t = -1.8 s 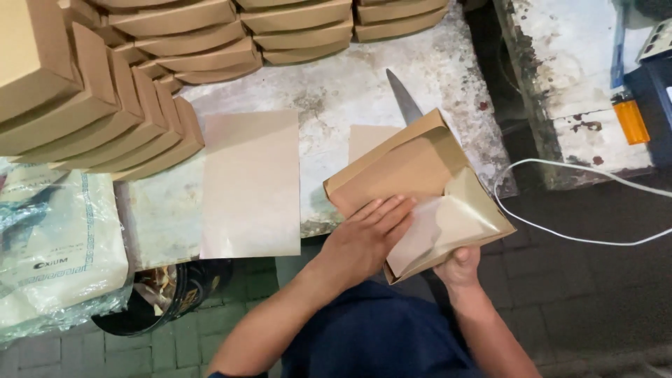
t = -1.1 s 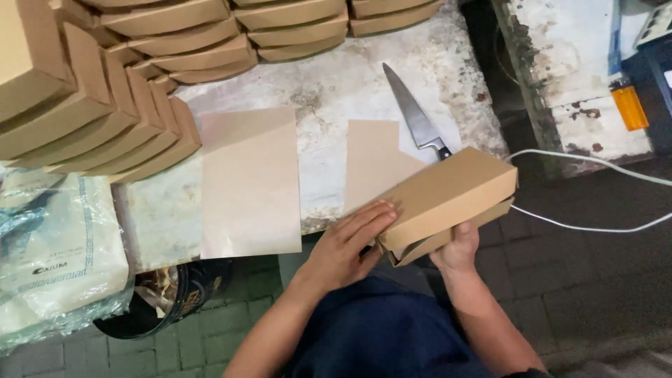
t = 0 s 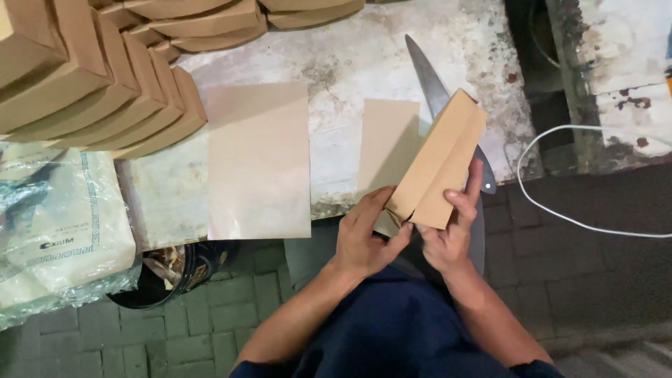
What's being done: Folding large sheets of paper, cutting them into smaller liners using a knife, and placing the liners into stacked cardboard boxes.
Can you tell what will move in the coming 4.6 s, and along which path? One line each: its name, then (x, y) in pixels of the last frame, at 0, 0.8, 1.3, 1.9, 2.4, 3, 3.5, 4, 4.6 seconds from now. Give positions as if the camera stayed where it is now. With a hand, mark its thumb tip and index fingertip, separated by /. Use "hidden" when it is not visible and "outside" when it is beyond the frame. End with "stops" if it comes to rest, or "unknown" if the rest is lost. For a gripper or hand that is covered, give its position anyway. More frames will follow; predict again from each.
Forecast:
brown cardboard box: (437, 163) (387, 187) outside outside outside stops
brown cardboard box: hidden hidden hidden hidden hidden outside (452, 209) (403, 191) (387, 172)
left hand: (409, 220)/(394, 189) (382, 263)/(373, 192) outside outside unknown
right hand: (420, 231)/(451, 196) (426, 270)/(398, 224) (391, 235)/(382, 209) (415, 221)/(410, 208) (419, 236)/(410, 225) (452, 249)/(476, 180) (465, 240)/(464, 190) (462, 236)/(432, 210) (444, 229)/(424, 213)

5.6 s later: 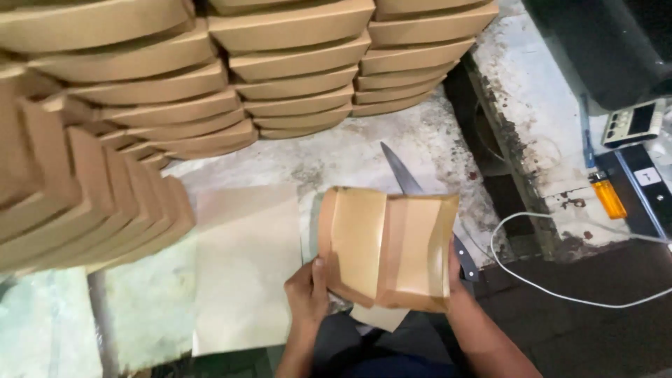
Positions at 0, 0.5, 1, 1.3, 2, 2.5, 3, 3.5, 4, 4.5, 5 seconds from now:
brown cardboard box: (386, 250) (305, 244) (313, 250) (314, 248) (321, 266) (321, 266) (324, 268) (324, 272) (326, 267) (336, 277) (345, 301)
small paper liner: (371, 253) (371, 253) (387, 247) (445, 253) (369, 252) (355, 259) (347, 261) (343, 260) (342, 261) (340, 258) (347, 283)
left hand: (316, 264)/(319, 284) (209, 247)/(218, 241) (243, 203)/(251, 202) (252, 208)/(246, 193) (327, 285)/(305, 249) (320, 294)/(318, 304) (310, 294)/(304, 302) (330, 294)/(323, 291) (325, 297)/(314, 298) (282, 263)/(243, 254) (285, 292)/(292, 266)
right hand: (455, 214)/(428, 207) (432, 258)/(430, 232) (393, 303)/(389, 288) (477, 266)/(479, 265) (410, 253)/(419, 240) (388, 259)/(401, 245) (385, 258)/(393, 234) (376, 265)/(376, 249) (380, 269)/(374, 249) (378, 272)/(372, 244) (375, 283)/(389, 251)

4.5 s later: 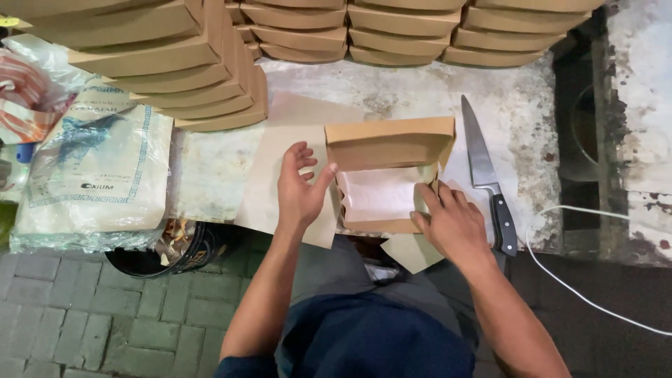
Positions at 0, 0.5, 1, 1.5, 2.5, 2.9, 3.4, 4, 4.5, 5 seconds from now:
brown cardboard box: (391, 171) (394, 190) (401, 186) (397, 167) (389, 161) (386, 159) (385, 162) (384, 162) (363, 156) (177, 193)
small paper liner: (382, 194) (383, 213) hidden hidden hidden hidden hidden hidden hidden hidden
large paper sheets: (281, 163) (281, 163) (281, 163) (281, 163) (281, 163) (281, 163) (281, 163) (281, 163) (281, 163) (273, 194)
left hand: (333, 169)/(302, 149) (328, 195)/(344, 169) (340, 207)/(354, 186) (352, 212)/(362, 192) (364, 205)/(368, 188) (367, 210)/(367, 191) (365, 201)/(362, 192) (370, 228)/(367, 191) (363, 214)/(336, 178) (208, 237)/(158, 215)
right hand: (416, 214)/(419, 187) (412, 220)/(434, 199) (420, 217)/(444, 192) (396, 215)/(417, 189) (385, 216)/(389, 201) (387, 212)/(387, 209) (390, 216)/(402, 218) (390, 219)/(390, 204) (387, 234)/(366, 215) (318, 258)/(306, 218)

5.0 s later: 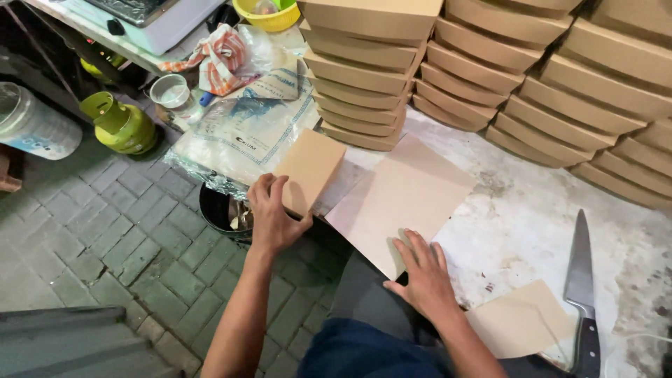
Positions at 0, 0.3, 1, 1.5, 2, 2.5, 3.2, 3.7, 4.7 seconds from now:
brown cardboard box: hidden hidden hidden outside outside (490, 257) (498, 266) (497, 235) (494, 231)
large paper sheets: (401, 205) (409, 208) (466, 214) (506, 167) stops
left hand: (312, 216)/(289, 180) (315, 210)/(297, 181) (429, 255)/(434, 250) (454, 275)/(453, 248) (453, 275)/(453, 233) (456, 289)/(489, 262) (487, 287)/(508, 264) (492, 178)/(497, 157) (499, 268)/(509, 225)
right hand: (384, 283)/(394, 242) (419, 280)/(403, 251) (490, 289)/(485, 265) outside outside (502, 304)/(522, 284) (506, 299)/(522, 301) (509, 296)/(531, 302) (515, 305)/(544, 295)

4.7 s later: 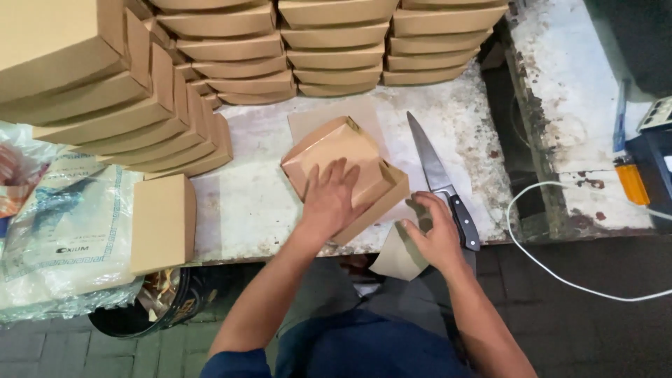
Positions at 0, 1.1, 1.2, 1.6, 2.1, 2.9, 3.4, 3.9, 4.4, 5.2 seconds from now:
small paper liner: (402, 250) (441, 258) (467, 242) (420, 192) (372, 237) (363, 213) (361, 219) (353, 219) (349, 220) (353, 217)
left hand: (370, 205)/(356, 164) (355, 206)/(353, 186) (358, 211)/(356, 193) (367, 245)/(348, 194) (343, 215)/(340, 205) (327, 226)/(321, 231) (332, 231)/(323, 205) (362, 258)/(343, 241) (360, 260)/(328, 238) (303, 179)/(281, 168)
right hand: (401, 223)/(416, 200) (463, 276)/(459, 263) (483, 256)/(491, 236) (440, 195)/(438, 178) (386, 222)/(384, 215) (421, 201)/(429, 188) (400, 219)/(407, 190) (392, 216)/(392, 209) (394, 225)/(388, 190) (402, 215)/(397, 205)

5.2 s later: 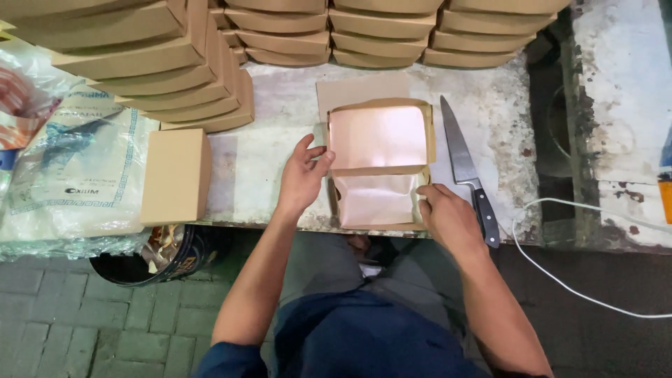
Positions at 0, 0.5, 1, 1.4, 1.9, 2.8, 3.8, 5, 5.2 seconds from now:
brown cardboard box: (380, 166) (389, 190) (390, 196) (389, 190) (391, 191) (374, 211) (157, 174) stops
left hand: (329, 154)/(306, 140) (330, 197)/(340, 169) (341, 215)/(349, 203) (351, 229)/(362, 200) (376, 236)/(378, 200) (344, 236)/(317, 201) (132, 208)/(125, 208) (317, 226)/(299, 197) (318, 225)/(300, 197)
right hand: (422, 205)/(418, 195) (435, 210)/(458, 188) (418, 220)/(456, 192) (423, 203)/(459, 178) (420, 203)/(459, 179) (427, 215)/(447, 194) (429, 239)/(428, 230) unknown

